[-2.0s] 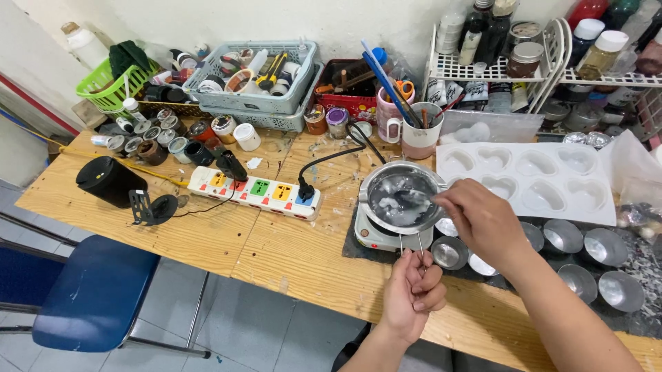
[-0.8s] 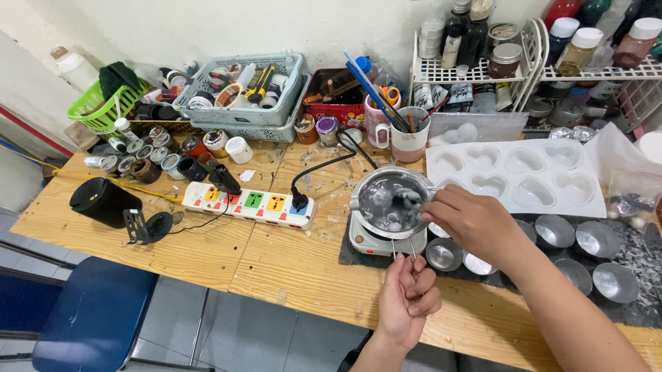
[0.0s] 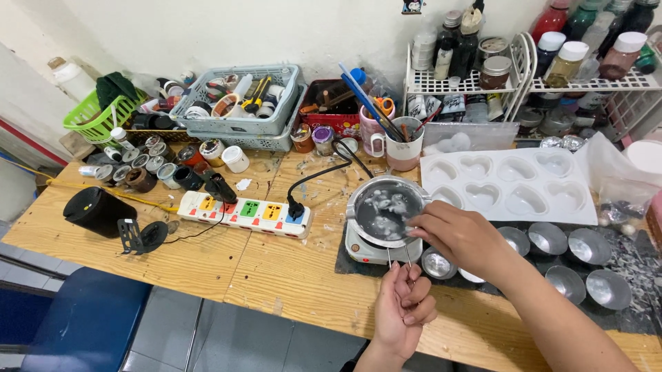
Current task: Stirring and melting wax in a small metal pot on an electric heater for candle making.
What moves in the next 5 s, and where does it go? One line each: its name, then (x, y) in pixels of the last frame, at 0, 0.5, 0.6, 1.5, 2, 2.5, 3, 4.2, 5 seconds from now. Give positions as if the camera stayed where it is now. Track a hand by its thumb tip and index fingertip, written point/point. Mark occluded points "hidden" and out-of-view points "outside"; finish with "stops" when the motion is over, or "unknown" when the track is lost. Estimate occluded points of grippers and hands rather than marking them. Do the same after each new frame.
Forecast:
metal spoon: (409, 224) (416, 225) (409, 221) (406, 233) (405, 225) (415, 216) (416, 223) (430, 213) (429, 211)
right hand: (414, 237)/(412, 224) (423, 234)/(428, 227) (418, 234)/(421, 225) (418, 240)/(412, 232) (411, 235)/(407, 226) (418, 226)/(420, 219) (424, 227)/(428, 222) (451, 196)/(434, 209) (449, 197)/(433, 208)

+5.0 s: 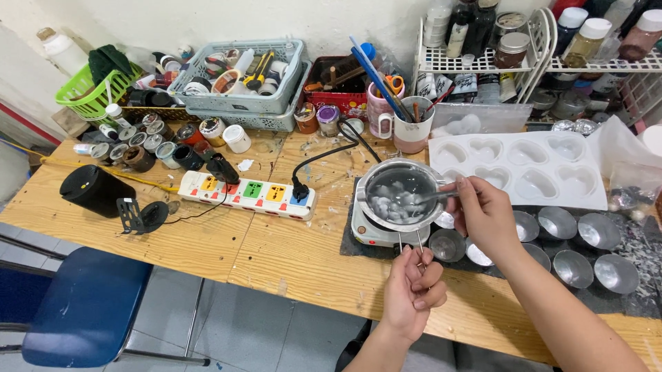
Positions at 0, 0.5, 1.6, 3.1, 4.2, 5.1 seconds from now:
right hand: (460, 181)/(443, 192) (466, 182)/(457, 190) (466, 192)/(480, 201) (482, 174)/(466, 187) (474, 173)/(459, 185) (452, 193)/(457, 197)

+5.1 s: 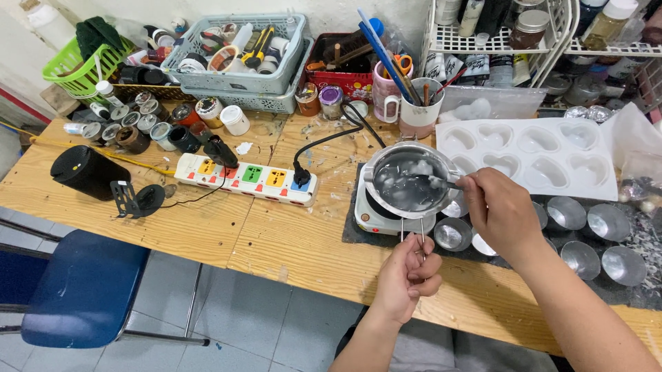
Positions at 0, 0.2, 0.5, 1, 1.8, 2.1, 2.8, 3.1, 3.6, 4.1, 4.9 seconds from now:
metal spoon: (446, 183) (447, 187) (454, 178) (451, 183) (448, 178) (454, 169) (445, 180) (447, 176) (447, 177) (441, 183) (440, 183)
right hand: (461, 181)/(466, 185) (466, 171)/(455, 185) (488, 161)/(472, 172) (477, 182)/(470, 183) (489, 158)/(471, 171) (481, 168)/(474, 170) (472, 162)/(457, 175) (485, 154)/(467, 169) (469, 180)/(466, 179) (459, 170)/(446, 180) (461, 188)/(458, 186)

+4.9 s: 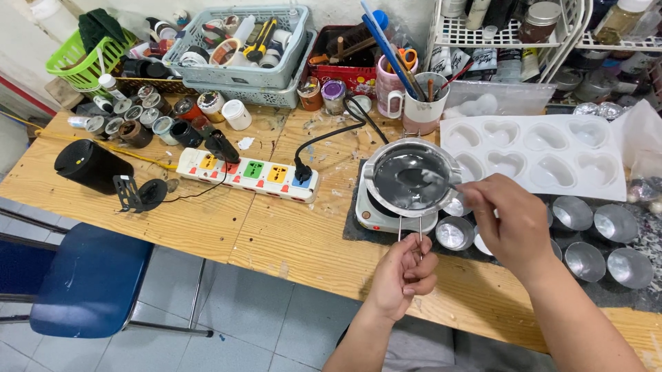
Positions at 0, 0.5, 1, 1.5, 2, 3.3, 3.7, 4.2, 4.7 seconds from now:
metal spoon: (446, 183) (440, 190) (442, 180) (450, 178) (452, 193) (447, 209) (447, 209) (446, 208) (458, 200)
right hand: (468, 188)/(464, 186) (460, 180)/(448, 189) (478, 168)/(460, 178) (493, 163)/(474, 174) (491, 180)/(473, 189) (487, 217)/(476, 216) (485, 217)/(474, 216) (482, 220)/(475, 221) (503, 192)/(484, 200)

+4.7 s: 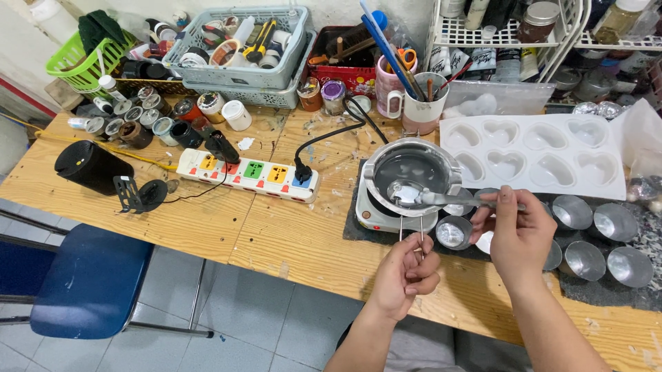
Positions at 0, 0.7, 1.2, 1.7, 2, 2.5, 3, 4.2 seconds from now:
metal spoon: (457, 199) (471, 190) (652, 212) outside outside outside (523, 201) (458, 181)
right hand: (503, 191)/(484, 199) (530, 178)/(506, 188) outside outside outside outside (600, 200)/(570, 202) (497, 167)/(478, 177)

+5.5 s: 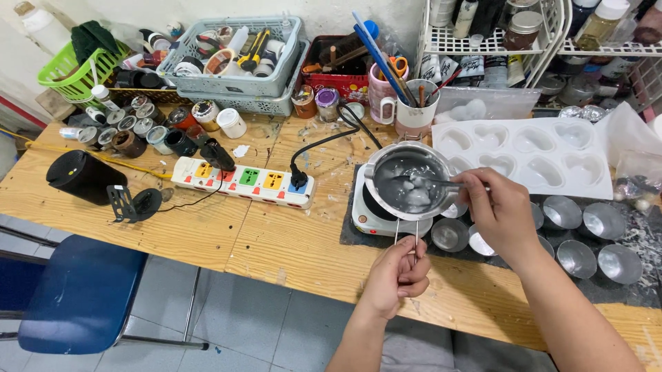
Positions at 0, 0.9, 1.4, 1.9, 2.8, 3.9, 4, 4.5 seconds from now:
small metal melting pot with wire handle: (410, 182) (405, 182) (405, 181) (400, 183) stops
metal spoon: (442, 183) (444, 173) (421, 159) (389, 160) (406, 183) (407, 161) (398, 153) (373, 162)
left hand: (406, 240)/(418, 257) (402, 238)/(413, 254) (399, 237)/(411, 253) (397, 236)/(408, 251) (388, 234)/(407, 248) (343, 219)/(346, 206) stops
right hand: (468, 179)/(457, 179) (472, 170)/(466, 172) (426, 168)/(439, 169) (379, 143)/(396, 144) (420, 188)/(422, 177) (393, 126)/(407, 135) (386, 125)/(400, 132) (353, 152)/(362, 147)

